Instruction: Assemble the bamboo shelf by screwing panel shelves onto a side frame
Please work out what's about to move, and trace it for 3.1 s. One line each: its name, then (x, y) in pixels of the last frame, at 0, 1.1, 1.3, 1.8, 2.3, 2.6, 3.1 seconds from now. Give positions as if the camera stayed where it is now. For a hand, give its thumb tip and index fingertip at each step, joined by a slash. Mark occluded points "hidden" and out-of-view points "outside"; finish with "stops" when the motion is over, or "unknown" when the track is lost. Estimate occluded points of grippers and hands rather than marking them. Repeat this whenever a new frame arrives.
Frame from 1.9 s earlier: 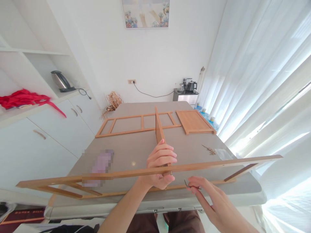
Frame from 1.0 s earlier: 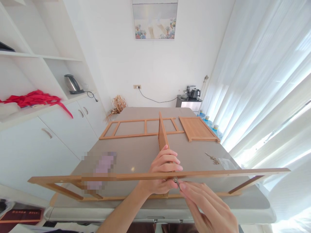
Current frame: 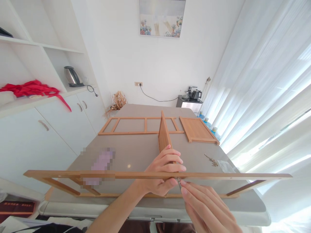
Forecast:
metal hex key: (180, 185) (179, 187) (179, 189) (179, 185) (174, 188) (185, 186) (183, 188)
left hand: (178, 184)/(186, 171) (176, 181)/(184, 172) (178, 179)/(184, 172) (178, 181)/(182, 180) (180, 183)/(181, 179) (180, 181)/(182, 179) (177, 180)/(180, 171)
right hand: (190, 197)/(180, 190) (179, 196)/(182, 189) (177, 194)/(181, 195) (181, 196)/(178, 196) (183, 193)/(180, 195) (184, 189)/(190, 173) (187, 186)/(183, 184)

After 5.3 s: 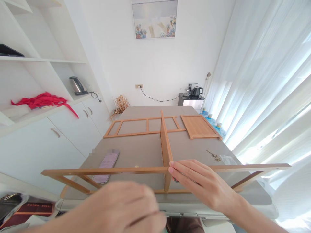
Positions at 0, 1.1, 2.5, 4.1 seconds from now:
right hand: (186, 181)/(171, 172) (184, 180)/(175, 178) (176, 189)/(171, 191) unknown

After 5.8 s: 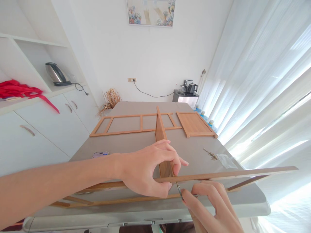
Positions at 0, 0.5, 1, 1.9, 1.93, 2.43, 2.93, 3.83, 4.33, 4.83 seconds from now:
metal hex key: (181, 194) (180, 189) (180, 193) (178, 201) (178, 201) (182, 198) (183, 191) (178, 191) (182, 197) (186, 204)
left hand: (167, 189)/(175, 178) (168, 187)/(176, 177) (168, 187)/(175, 179) (176, 174)/(175, 177) stops

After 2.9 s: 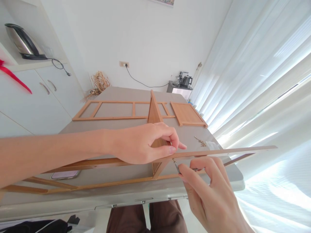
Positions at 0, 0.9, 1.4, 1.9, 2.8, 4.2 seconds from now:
metal hex key: (178, 170) (173, 169) (177, 175) (181, 181) (176, 168) hidden
left hand: (176, 151)/(171, 155) (173, 151)/(173, 155) (174, 151)/(171, 155) (174, 151)/(172, 155) (176, 148)/(174, 155) (174, 145)/(175, 154)
right hand: (192, 174)/(180, 172) (175, 178)/(167, 179) unknown

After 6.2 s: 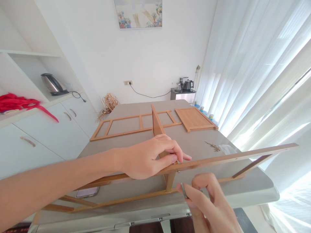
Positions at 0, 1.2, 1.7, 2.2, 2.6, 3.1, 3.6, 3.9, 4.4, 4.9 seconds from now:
metal hex key: (184, 191) (183, 178) (179, 181) (180, 190) (182, 180) (182, 177) (182, 177) (181, 177) (184, 179) (187, 182)
right hand: (193, 197)/(178, 192) (213, 189)/(190, 183) (175, 183)/(168, 189) (180, 194)/(170, 192) (198, 182)/(186, 183) (199, 182)/(187, 180) (205, 187)/(187, 178) (200, 185)/(185, 178) unknown

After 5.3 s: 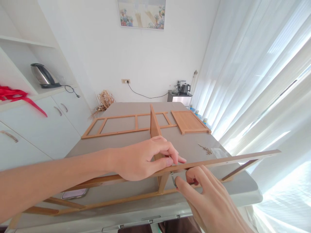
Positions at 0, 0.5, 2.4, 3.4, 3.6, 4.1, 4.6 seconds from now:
metal hex key: (175, 182) (175, 180) (180, 193) (174, 179) stops
right hand: (193, 187)/(178, 186) (200, 189)/(188, 194) (181, 202)/(170, 203) (194, 189)/(178, 183) (193, 186)/(177, 181) (198, 183)/(180, 180) (199, 183)/(185, 184)

